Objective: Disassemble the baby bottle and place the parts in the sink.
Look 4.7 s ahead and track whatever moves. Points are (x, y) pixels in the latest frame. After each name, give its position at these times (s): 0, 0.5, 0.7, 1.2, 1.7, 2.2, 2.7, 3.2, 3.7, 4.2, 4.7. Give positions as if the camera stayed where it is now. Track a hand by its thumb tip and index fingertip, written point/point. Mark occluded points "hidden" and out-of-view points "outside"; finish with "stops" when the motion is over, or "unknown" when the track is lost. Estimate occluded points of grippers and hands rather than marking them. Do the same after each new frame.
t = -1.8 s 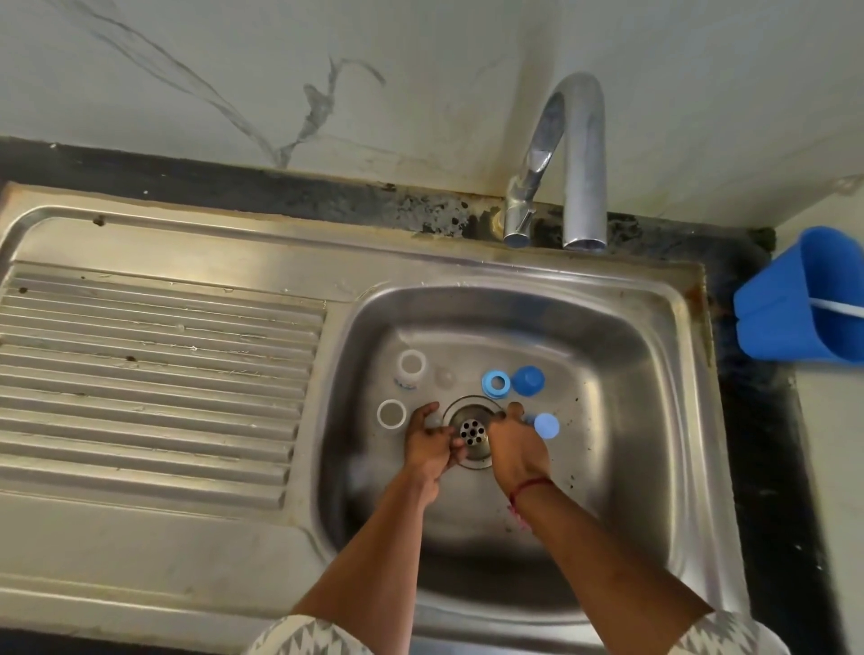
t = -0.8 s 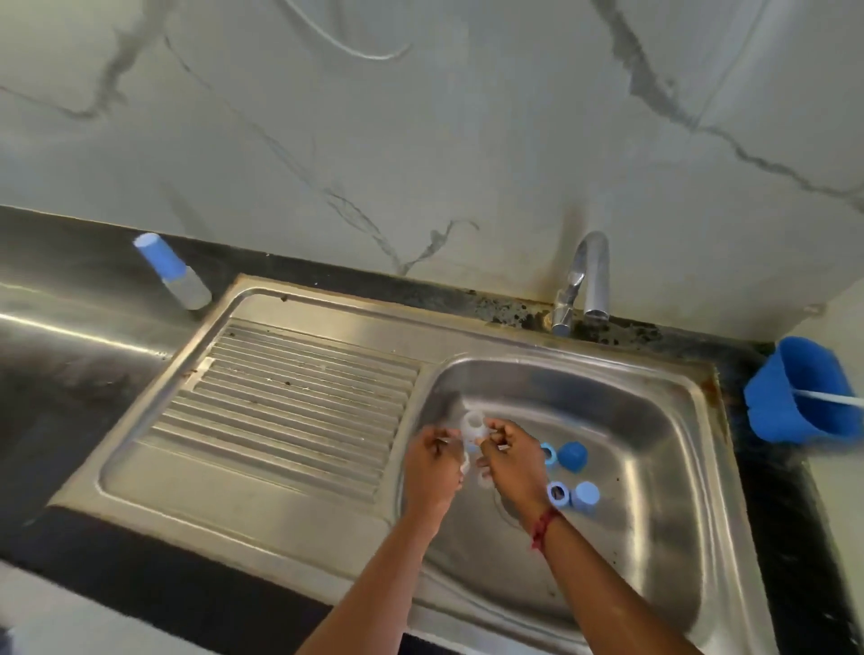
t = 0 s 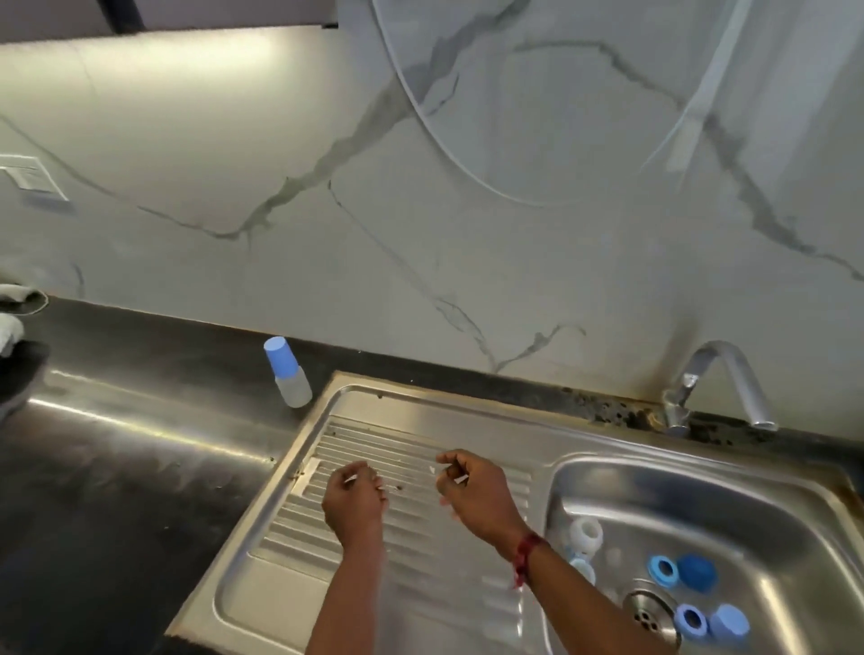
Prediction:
clear plain baby bottle body: (293, 386) (293, 386) (293, 386) (281, 396) (359, 459) (499, 561) (615, 637) outside outside (624, 654) (603, 632)
light blue bottle cap: (279, 354) (279, 354) (279, 354) (283, 353) (370, 392) (528, 493) (658, 558) (668, 577) (712, 576) outside outside
light blue screw ring: (286, 370) (286, 370) (286, 370) (287, 373) (365, 418) (512, 515) (628, 578) (643, 600) (659, 614) (636, 595) (609, 574)
clear silicone nipple: hidden hidden hidden hidden hidden hidden hidden hidden (687, 598) (656, 575) (623, 552)
left hand: (371, 474)/(371, 469) (262, 391)/(256, 381) (251, 391)/(243, 376) (254, 395)/(240, 374) (342, 429)/(332, 394) (522, 531)/(520, 525) (668, 588)/(641, 593) (698, 609)/(667, 622) (706, 624)/(675, 630) (668, 603)/(654, 617) (632, 571)/(639, 594)
right hand: (440, 477)/(433, 462) (287, 397)/(306, 377) (272, 372)/(303, 346) (264, 361)/(288, 349) (352, 390)/(362, 394) (512, 496)/(512, 510) (652, 546)/(637, 556) (668, 559)/(640, 569) (713, 560)/(690, 574) outside/(739, 652) outside

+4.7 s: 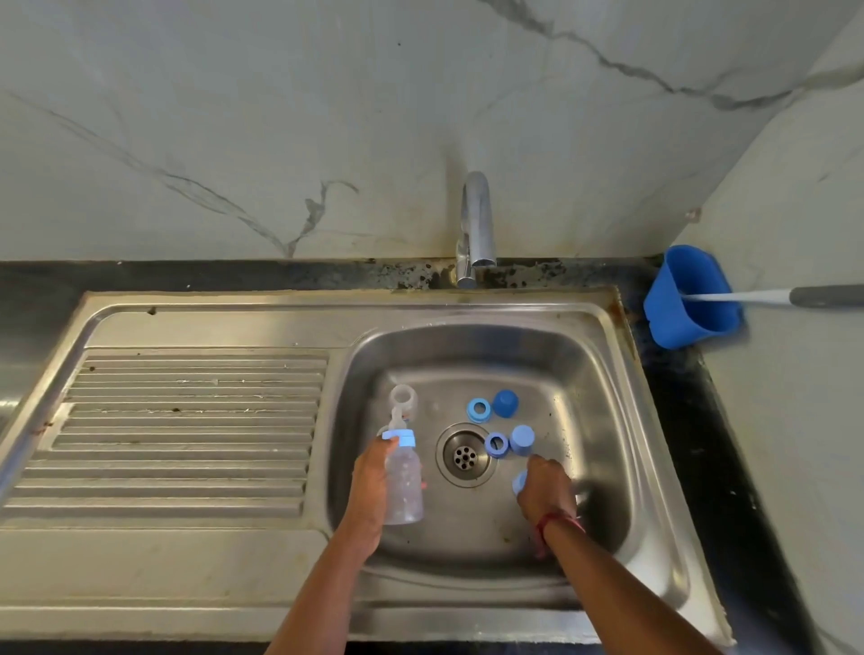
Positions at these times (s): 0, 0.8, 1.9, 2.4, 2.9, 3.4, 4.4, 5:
clear plain baby bottle body: (402, 486) (425, 478) (426, 479) (425, 483) (420, 480) (393, 485) (390, 484) hidden
light blue bottle cap: (521, 483) hidden (524, 501) stops
light blue screw ring: (400, 439) (452, 464) (458, 475) (457, 479) (472, 455) (473, 460) (479, 445) (455, 448)
clear silicone nipple: (397, 420) hidden hidden hidden (493, 455) (494, 461) (500, 447) (482, 438)
left hand: (399, 437)/(416, 452) (456, 504)/(437, 456) (442, 505)/(436, 457) (440, 508)/(433, 457) (426, 507)/(416, 464) (390, 495)/(382, 469) (388, 505)/(369, 479) (459, 441)/(457, 426)
right hand: (525, 472)/(529, 466) (442, 435)/(450, 468) (445, 464)/(449, 466) (441, 458)/(446, 469) (466, 472)/(465, 447) (467, 471)/(470, 451) (478, 464)/(476, 435) (462, 458)/(466, 434)

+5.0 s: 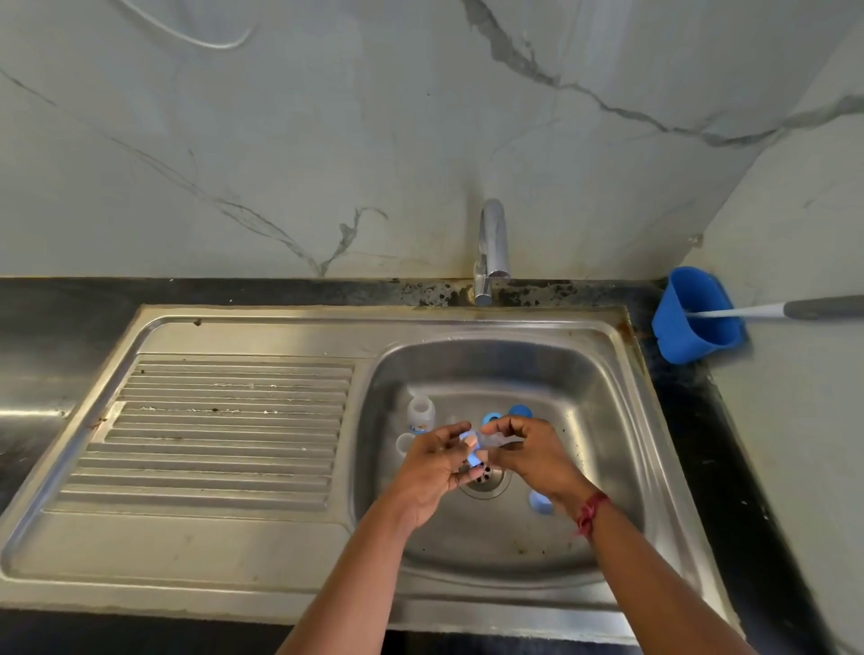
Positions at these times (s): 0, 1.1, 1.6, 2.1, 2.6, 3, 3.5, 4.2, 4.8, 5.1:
light blue screw ring: (471, 448) (454, 444) (461, 453) (462, 459) (474, 477) (515, 479) (502, 495) (506, 500) stops
clear silicone nipple: (497, 440) (476, 441) (477, 455) (475, 473) (473, 489) (471, 502) (464, 485) (449, 489) hidden hidden
left hand: (476, 442)/(473, 430) (459, 445)/(455, 432) (467, 452)/(464, 442) (468, 457)/(465, 446) (475, 469)/(468, 472) (474, 486)/(477, 497) (473, 497)/(467, 489) (450, 507)/(456, 483) (461, 517)/(449, 484) (482, 498)/(458, 463)
right hand: (479, 458)/(482, 436) (468, 453)/(467, 435) (478, 458)/(475, 447) (474, 470)/(473, 462) (475, 498)/(473, 470) (515, 492)/(510, 469) (505, 497)/(496, 481) (509, 494)/(506, 489) (506, 476)/(502, 485) (518, 482)/(498, 463)

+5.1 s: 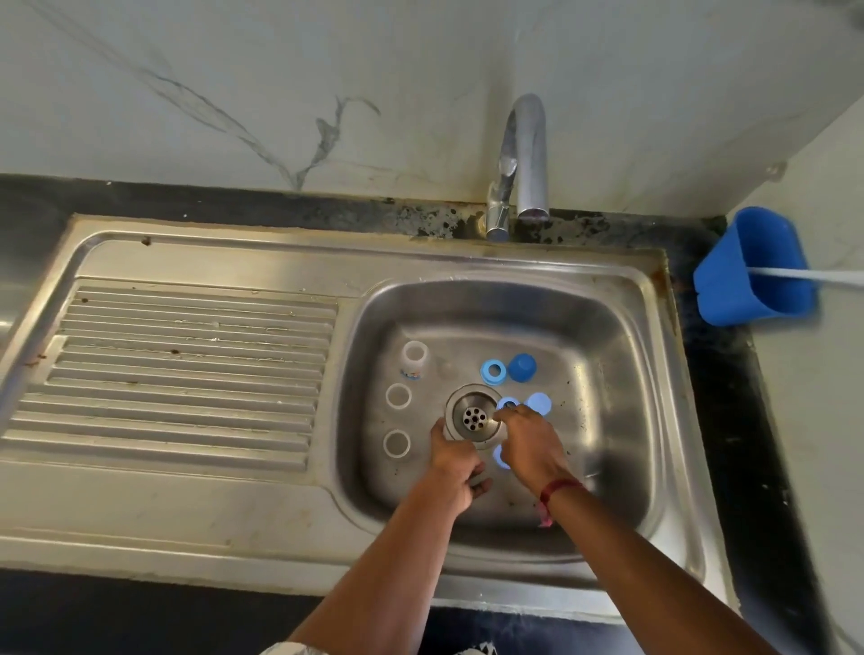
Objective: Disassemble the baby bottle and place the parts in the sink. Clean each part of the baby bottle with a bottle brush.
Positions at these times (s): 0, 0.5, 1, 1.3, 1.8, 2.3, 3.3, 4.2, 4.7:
white bottle brush with grey handle: (815, 274) (815, 274) (815, 274) (815, 274) (815, 274) (827, 272) (831, 243) (562, 377) (519, 379)
left hand: (477, 459)/(453, 417) (411, 406)/(415, 392) (400, 425)/(408, 422) (436, 415)/(446, 417) (522, 421)/(532, 432) (710, 315)/(734, 314) (536, 367)/(544, 373) (372, 432)/(366, 428) (409, 366)/(403, 352)
right hand: (517, 443)/(497, 420) (532, 420)/(513, 396) (558, 420)/(534, 394) (553, 443)/(536, 410) (614, 435)/(606, 399) (840, 309)/(818, 291) outside (567, 426)/(556, 437) (514, 403)/(510, 414)

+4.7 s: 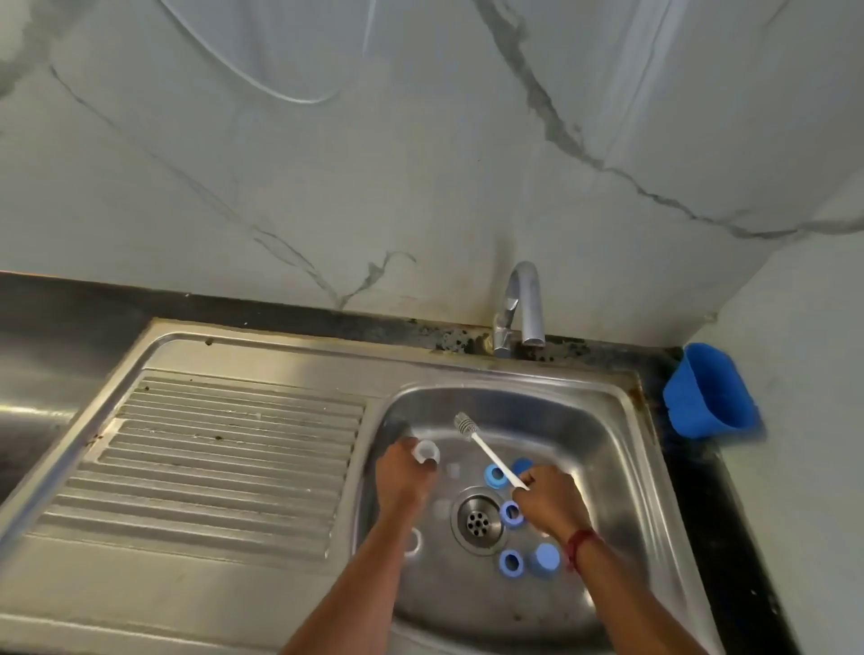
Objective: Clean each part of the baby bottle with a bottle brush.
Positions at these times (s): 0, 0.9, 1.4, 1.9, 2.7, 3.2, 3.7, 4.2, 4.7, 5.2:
clear baby bottle body with blue print: (425, 455) (416, 443) (410, 436) (349, 421) (351, 405) (384, 407) (375, 400) (371, 420) (379, 415) (407, 424)
white bottle brush with grey handle: (521, 486) (536, 484) (515, 505) (474, 502) (468, 514) (451, 506) (441, 494) (445, 495) (460, 485) (482, 496)
left hand: (429, 461)/(423, 449) (447, 444)/(420, 422) (406, 440)/(422, 440) (349, 415)/(350, 426) (353, 408)/(347, 406) (385, 412)/(386, 413) (367, 403)/(369, 404) (366, 409)/(357, 417) (374, 403)/(362, 408) (433, 417)/(395, 404)
right hand: (521, 499)/(518, 508) (533, 497)/(531, 496) (510, 504)/(508, 510) (467, 493)/(483, 522) (463, 507)/(489, 515) (438, 488)/(455, 492) (436, 488)/(456, 502) (441, 489)/(463, 490) (452, 474)/(470, 483) (475, 487)/(490, 503)

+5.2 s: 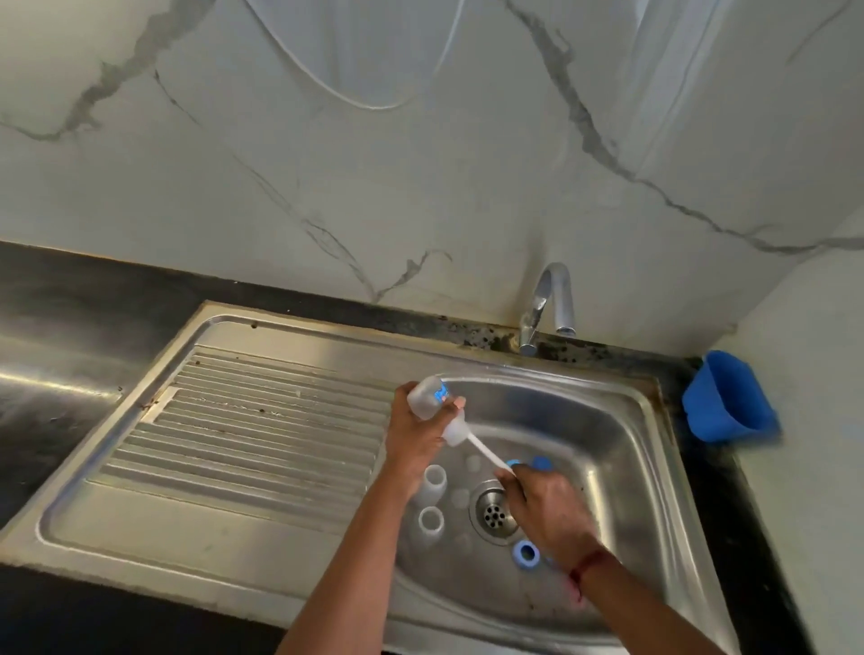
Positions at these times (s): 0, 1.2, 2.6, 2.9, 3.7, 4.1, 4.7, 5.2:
clear baby bottle body with blue print: (437, 409) (419, 399) (432, 424) (431, 421) (399, 397) (404, 405) (403, 396) (394, 396)
white bottle brush with grey handle: (510, 473) (490, 478) (519, 504) (523, 498) (538, 481) (536, 493) (530, 503) (534, 486)
left hand: (467, 397)/(430, 385) (444, 388)/(411, 380) (458, 403)/(435, 403) (450, 402)/(421, 401) (415, 371)/(378, 389) (421, 378)/(388, 392) (424, 371)/(389, 371) (398, 373)/(376, 381)
right hand: (502, 466)/(514, 486) (483, 472)/(499, 510) (517, 501)/(547, 535) (520, 493)/(549, 532) (533, 474)/(545, 487) (527, 489)/(544, 510) (515, 493)/(522, 511) (523, 481)/(546, 520)

